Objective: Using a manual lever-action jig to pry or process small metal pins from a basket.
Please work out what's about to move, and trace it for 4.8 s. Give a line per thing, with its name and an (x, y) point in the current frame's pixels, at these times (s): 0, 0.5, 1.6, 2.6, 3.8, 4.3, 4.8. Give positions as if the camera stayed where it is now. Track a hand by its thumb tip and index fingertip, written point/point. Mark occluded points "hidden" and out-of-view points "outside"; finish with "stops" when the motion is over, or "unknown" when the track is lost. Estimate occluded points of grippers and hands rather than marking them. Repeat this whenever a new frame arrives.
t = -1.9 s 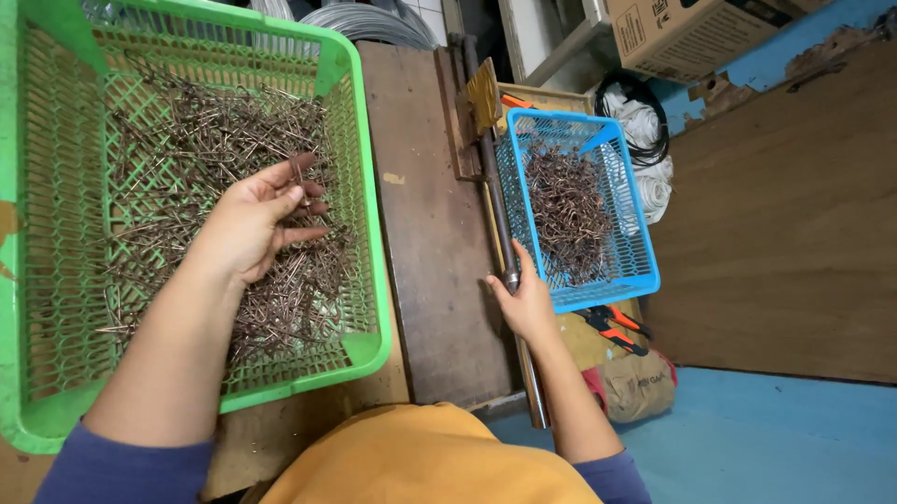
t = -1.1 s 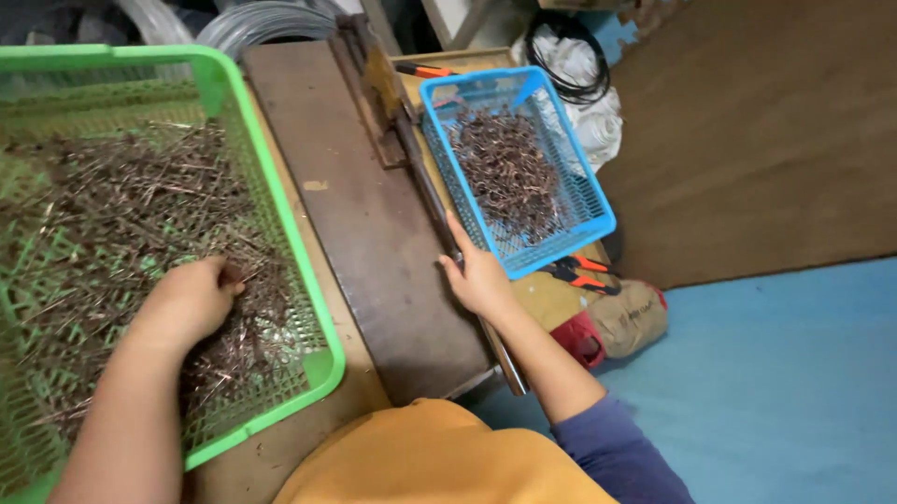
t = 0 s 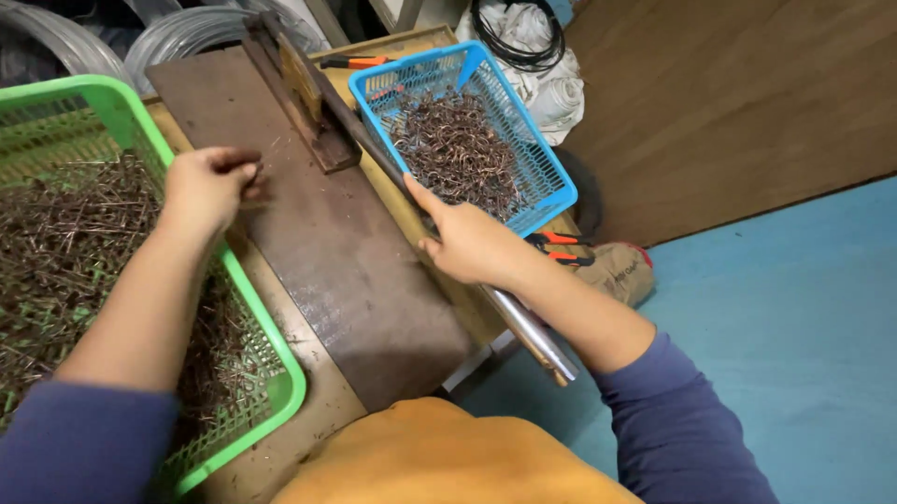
long steel jig lever: (409, 192) (404, 182) (395, 203) (392, 205) stops
small copper-colored metal pin: (269, 150) (300, 125) (317, 126) (313, 125) stops
left hand: (249, 170)/(256, 159) (288, 129)/(290, 118) (308, 118)/(289, 107) (469, 179)/(462, 156) (464, 183)/(457, 149) (462, 188)/(453, 150) (299, 121)/(276, 108)
right hand: (431, 245)/(411, 176) (424, 236)/(410, 169) (422, 261)/(409, 200) (406, 265)/(415, 234) (415, 255)/(420, 238) (414, 257)/(418, 237) (416, 267)/(414, 216)

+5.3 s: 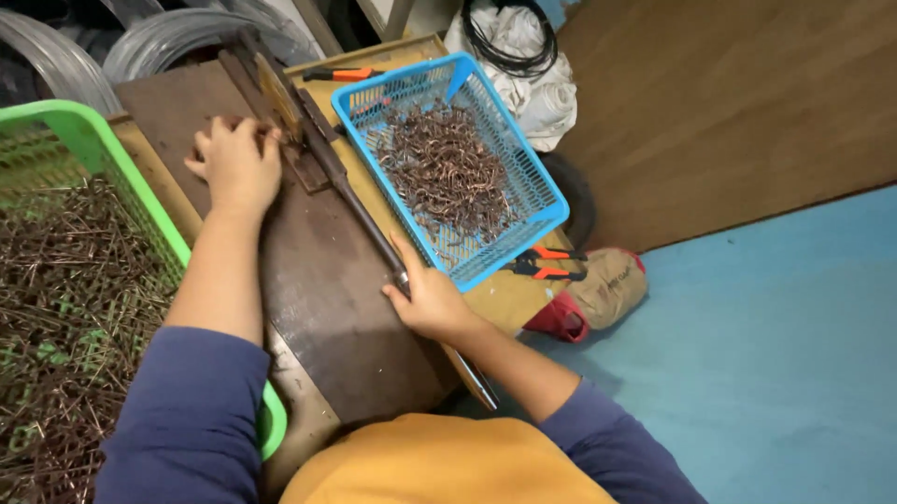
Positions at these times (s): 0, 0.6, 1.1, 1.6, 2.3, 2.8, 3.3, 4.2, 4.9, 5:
long steel jig lever: (370, 231) (374, 234) (388, 213) (370, 223) stops
small copper-colored metal pin: (285, 137) (285, 145) (308, 159) hidden hidden hidden hidden hidden hidden hidden
left hand: (277, 135)/(266, 135) (272, 132)/(272, 133) (285, 157)/(282, 154) (281, 195)/(278, 200) (250, 289)/(235, 295) (352, 195)/(284, 115) (204, 288)/(89, 248) (165, 292)/(79, 282) (167, 290)/(113, 282) (166, 291)/(112, 284)
right hand: (388, 295)/(395, 236) (394, 285)/(397, 224) (405, 265)/(406, 187) (396, 280)/(398, 223) (395, 282)/(398, 229) (395, 282)/(397, 230) (392, 286)/(388, 232) (389, 287)/(384, 227) stops

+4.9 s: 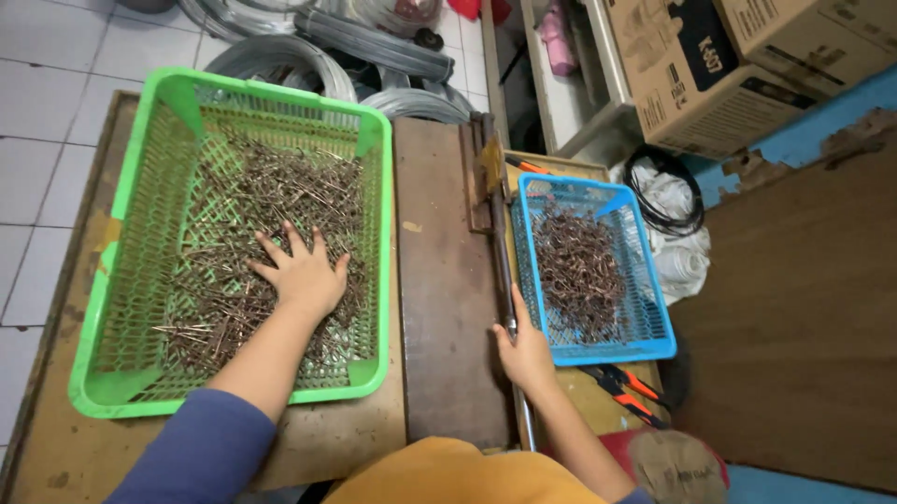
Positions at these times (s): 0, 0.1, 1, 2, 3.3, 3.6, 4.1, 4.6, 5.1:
long steel jig lever: (503, 280) (503, 280) (503, 280) (503, 280) (503, 280) (503, 280) (533, 270) (545, 274) (544, 276)
small copper-colored metal pin: hidden hidden hidden hidden (327, 280) (313, 261) (458, 197) (467, 195) (479, 199)
left hand: (345, 255)/(315, 233) (345, 255)/(315, 234) (323, 286)/(340, 274) (347, 264)/(346, 255) (316, 275)/(304, 274) (298, 254)/(287, 251) (434, 193)/(426, 190) (442, 186)/(431, 188) (469, 189)/(454, 189)
right hand: (497, 332)/(514, 286) (496, 332)/(514, 285) (498, 329)/(516, 286) (493, 335)/(512, 289) (504, 334)/(519, 290) (502, 334)/(520, 287) (527, 330)/(538, 279) (543, 325)/(551, 275) (542, 326)/(550, 277)

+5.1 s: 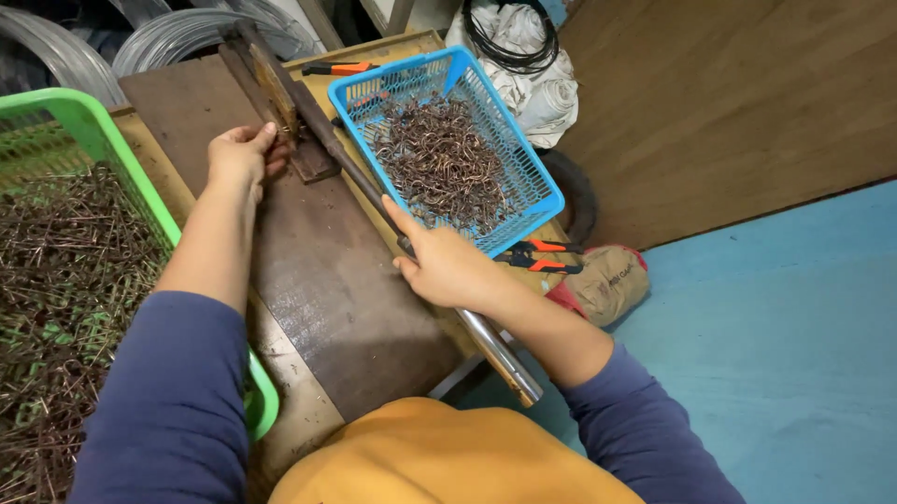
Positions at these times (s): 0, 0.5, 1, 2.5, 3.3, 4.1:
left hand: (269, 123)/(257, 130) (272, 118)/(269, 129) (281, 122)/(275, 129) (436, 185)/(412, 141) (439, 184)/(416, 145) (440, 183)/(425, 134)
right hand: (402, 264)/(388, 202) (400, 273)/(392, 210) (399, 270)/(388, 208) (387, 279)/(396, 226) (387, 283)/(398, 226) (395, 264)/(405, 225)

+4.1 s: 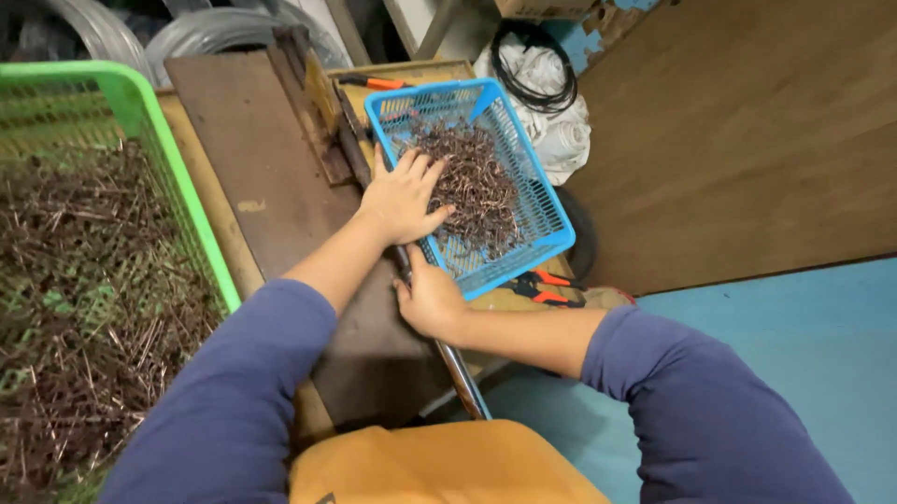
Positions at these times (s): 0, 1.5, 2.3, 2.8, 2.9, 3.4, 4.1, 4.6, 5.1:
long steel jig lever: (385, 221) (381, 230) (386, 234) (383, 239) stops
left hand: (451, 209)/(441, 161) (446, 218)/(436, 166) (302, 147)/(292, 144) (309, 155)/(280, 117) (316, 159)/(301, 133) (312, 151)/(293, 139) (306, 153)/(294, 150) stops
right hand: (397, 284)/(411, 246) (398, 293)/(409, 250) (397, 299)/(399, 241) (393, 296)/(399, 239) (391, 298)/(396, 242) (398, 304)/(402, 251) (400, 305)/(398, 248) stops

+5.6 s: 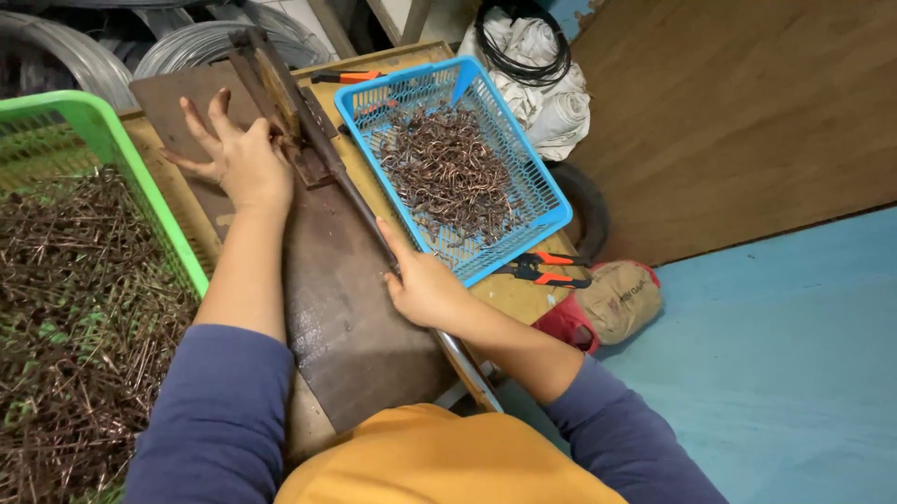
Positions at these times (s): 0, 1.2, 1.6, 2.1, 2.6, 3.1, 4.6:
long steel jig lever: (371, 224) (399, 184) (390, 196) (365, 233) (358, 230) stops
small copper-colored metal pin: (282, 140) (307, 147) hidden hidden hidden hidden hidden
left hand: (277, 136)/(279, 142) (295, 158)/(288, 151) (258, 148)/(249, 146) (211, 191)/(222, 171) (232, 123)/(130, 76) (208, 246)/(124, 206) (115, 258)/(104, 246)
right hand: (393, 279)/(384, 218) (412, 217)/(395, 148) (413, 237)/(391, 165) (385, 284)/(379, 226) (383, 284)/(376, 227) (372, 286)/(371, 224) (388, 256)/(391, 206)

